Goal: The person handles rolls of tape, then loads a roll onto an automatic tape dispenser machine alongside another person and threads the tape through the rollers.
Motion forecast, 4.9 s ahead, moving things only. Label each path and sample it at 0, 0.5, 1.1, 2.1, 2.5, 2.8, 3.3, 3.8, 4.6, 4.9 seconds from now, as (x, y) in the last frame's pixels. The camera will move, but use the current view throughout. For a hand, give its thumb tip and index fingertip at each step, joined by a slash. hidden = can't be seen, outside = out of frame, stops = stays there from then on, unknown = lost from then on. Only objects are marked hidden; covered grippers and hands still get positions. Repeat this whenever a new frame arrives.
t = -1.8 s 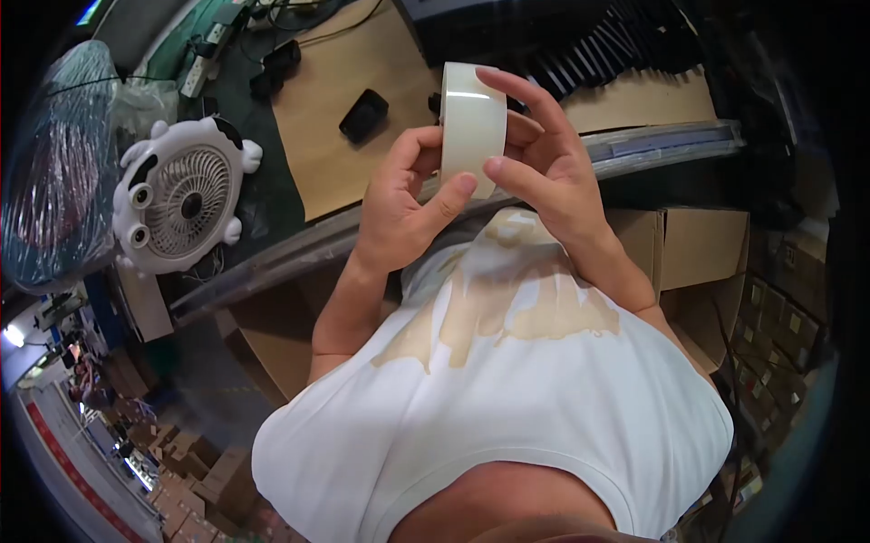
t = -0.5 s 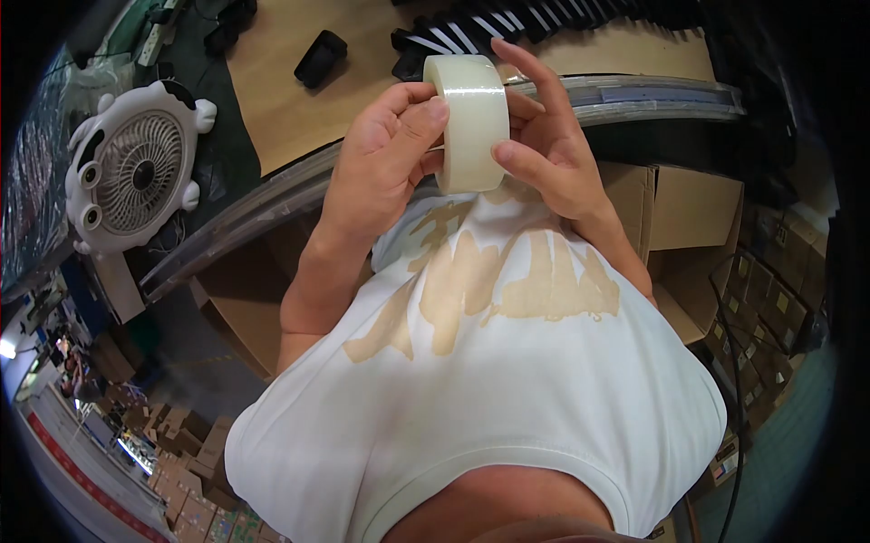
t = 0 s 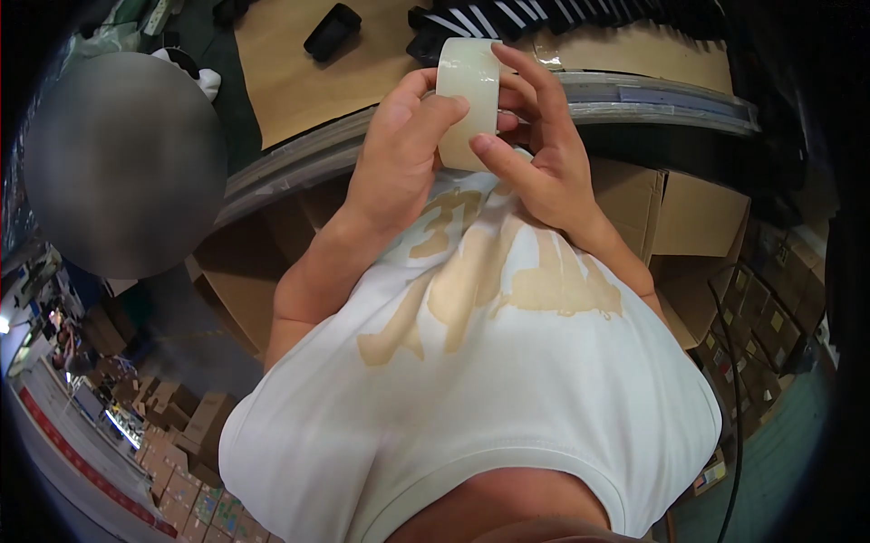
roll of clear tape: (468, 105) (469, 106) (459, 104) (472, 145) (475, 136) (460, 132) (459, 132) (440, 142) (426, 135) (406, 105)
left hand: (458, 97)/(480, 76) (464, 97)/(485, 78) (454, 131)/(432, 98) (437, 150)/(445, 137) (478, 148)/(446, 121) (420, 143)/(429, 135) (402, 144)/(416, 113) (375, 112)/(404, 112) (347, 81)/(395, 99) (325, 65)/(367, 88)
right hand: (474, 145)/(501, 49) (474, 136)/(498, 51) (464, 167)/(472, 69) (489, 138)/(465, 119) (490, 104)/(477, 104) (501, 124)/(474, 103) (522, 116)/(456, 103) (521, 163)/(441, 107) (542, 78)/(516, 58) (483, 116)/(441, 85)

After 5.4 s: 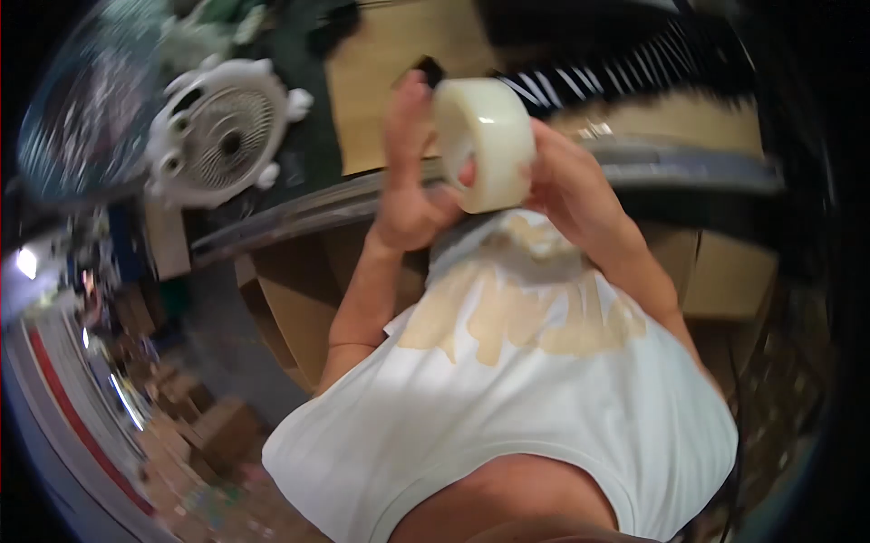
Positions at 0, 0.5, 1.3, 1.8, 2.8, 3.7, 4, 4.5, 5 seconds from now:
roll of clear tape: (483, 144) (376, 185) (396, 364) (325, 367) (261, 348) (171, 424) (200, 348) (461, 116) (519, 148)
left hand: (479, 186)/(450, 95) (364, 194)/(339, 135) (395, 368)/(383, 366) (289, 394)/(316, 375) (245, 381)/(246, 349) (185, 459)/(168, 433) (198, 388)/(183, 324) (427, 152)/(472, 107) (467, 172)/(495, 161)
right hand: (522, 162)/(484, 129) (434, 212)/(405, 189) (401, 358)/(397, 353) (343, 328)/(333, 330) (99, 183)/(65, 101) unknown

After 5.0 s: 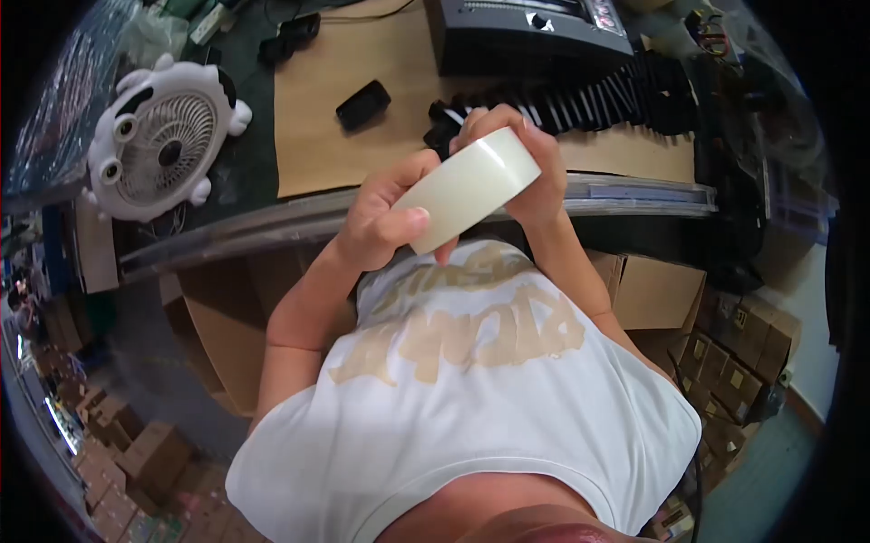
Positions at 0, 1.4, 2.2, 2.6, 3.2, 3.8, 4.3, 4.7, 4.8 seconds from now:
roll of clear tape: (466, 189) (452, 232) (457, 251) (454, 250) (450, 254) (451, 268) (447, 270) (444, 266) (437, 264)
left hand: (417, 213)/(441, 200) (434, 232)/(465, 231) (451, 250)/(466, 255) (424, 248)/(439, 227) (421, 249)/(421, 235) (415, 270)/(413, 261) (413, 276)/(415, 253) (410, 274)/(410, 264) (410, 273)/(404, 264)
right hand: (529, 122)/(483, 139) (480, 155)/(459, 192) (460, 196)/(471, 220) (463, 195)/(479, 219) (450, 207)/(467, 223) (441, 223)/(460, 234) (438, 223)/(455, 236) (435, 217)/(449, 233) (430, 211)/(439, 229)

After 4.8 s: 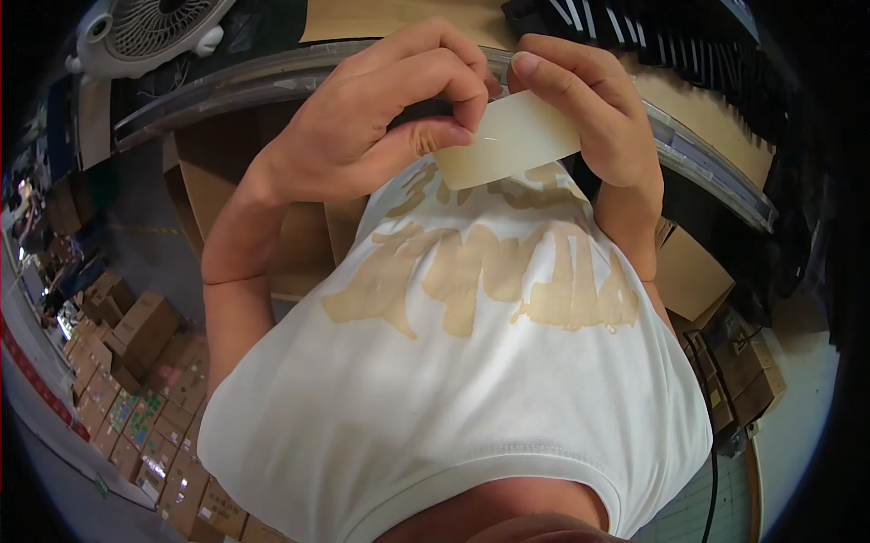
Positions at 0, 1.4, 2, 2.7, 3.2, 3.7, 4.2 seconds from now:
roll of clear tape: (507, 138) (481, 97) (213, 384) (291, 291) (344, 226) (423, 166) (581, 66)
left hand: (466, 139)/(461, 123) outside (143, 441)/(126, 414) (167, 305)/(51, 318) unknown
right hand: (517, 63)/(518, 95) (479, 135)/outside (226, 354)/(156, 297) (299, 292)/(195, 151) (342, 247)/(234, 54) (415, 182)/(334, 24) (557, 66)/outside

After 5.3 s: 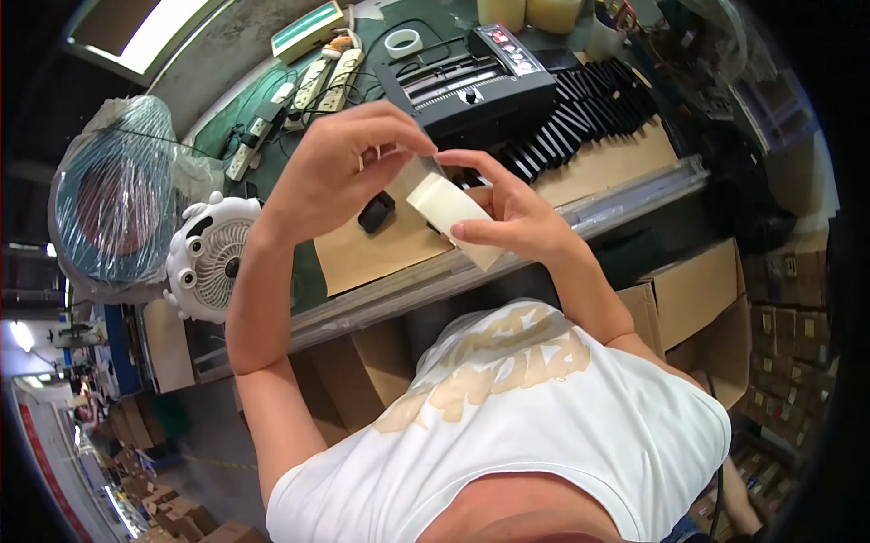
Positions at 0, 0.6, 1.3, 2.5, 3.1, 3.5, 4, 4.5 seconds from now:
roll of clear tape: (455, 220) (494, 254) (522, 245) (484, 243) (444, 193) (448, 207) (444, 180) (400, 81)
left hand: (402, 156)/(425, 151) (481, 194)/(505, 203) (514, 195)/(553, 162) (467, 239)/(499, 211) (424, 192)/(441, 161) (426, 207)/(444, 172) (418, 162)/(438, 129) (367, 24)/outside
right hand: (453, 232)/(438, 159) (494, 277)/(517, 195) (521, 275)/(535, 201) (488, 287)/(489, 211) (467, 252)/(450, 186) (471, 263)/(449, 195) (467, 233)/(448, 164) (416, 122)/(413, 55)

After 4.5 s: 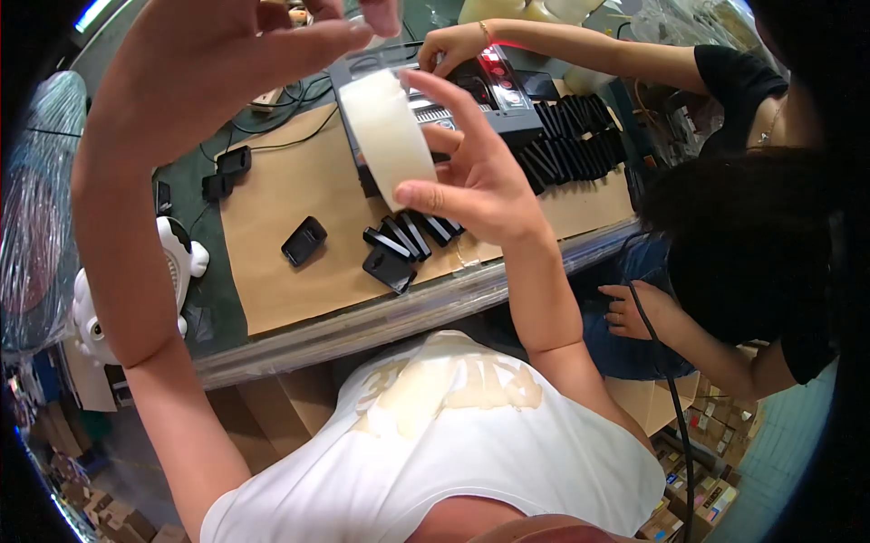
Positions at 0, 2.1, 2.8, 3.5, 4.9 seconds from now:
roll of clear tape: (387, 138) (419, 25) (422, 45) (436, 51) hidden
left hand: (367, 32)/outside outside outside (450, 21)/outside unknown
right hand: (393, 197)/(405, 81) (420, 37)/(428, 12) (418, 61)/(415, 35) (487, 139)/(492, 105) (450, 297)/(442, 285)

